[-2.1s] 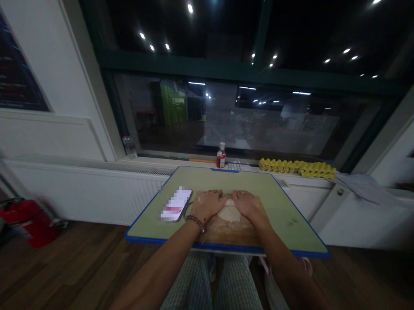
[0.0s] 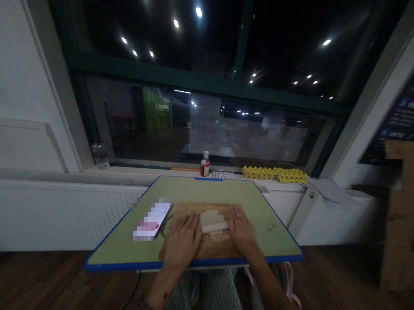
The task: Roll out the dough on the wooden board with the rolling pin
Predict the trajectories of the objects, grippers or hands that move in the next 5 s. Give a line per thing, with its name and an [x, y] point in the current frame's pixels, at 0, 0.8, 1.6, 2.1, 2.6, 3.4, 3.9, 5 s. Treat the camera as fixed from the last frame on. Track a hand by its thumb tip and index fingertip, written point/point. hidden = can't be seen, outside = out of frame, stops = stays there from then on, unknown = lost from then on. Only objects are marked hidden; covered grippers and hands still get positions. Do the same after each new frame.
wooden rolling pin: [214, 227] [214, 226] [214, 225] [212, 215] [212, 214] [211, 214] [211, 211] [210, 210]
left hand: [198, 226]/[198, 215] [198, 220]/[198, 211] [201, 218]/[199, 210] [204, 206]/[201, 200] [202, 201]/[197, 197] [203, 205]/[198, 195] [198, 198]/[192, 191] [198, 199]/[193, 197]
right hand: [231, 221]/[228, 213] [228, 217]/[227, 210] [228, 216]/[226, 209] [221, 207]/[223, 202] [221, 202]/[224, 199] [220, 204]/[223, 198] [223, 194]/[229, 192] [221, 196]/[225, 194]

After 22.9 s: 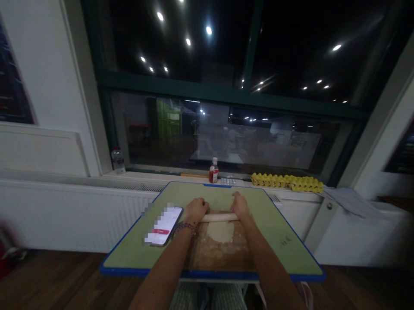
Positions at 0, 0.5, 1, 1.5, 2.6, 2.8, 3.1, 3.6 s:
right hand: [227, 201]/[230, 198] [232, 203]/[233, 186] [229, 198]/[231, 184] [229, 194]/[229, 186] [225, 199]/[222, 194] [225, 200]/[221, 196] stops

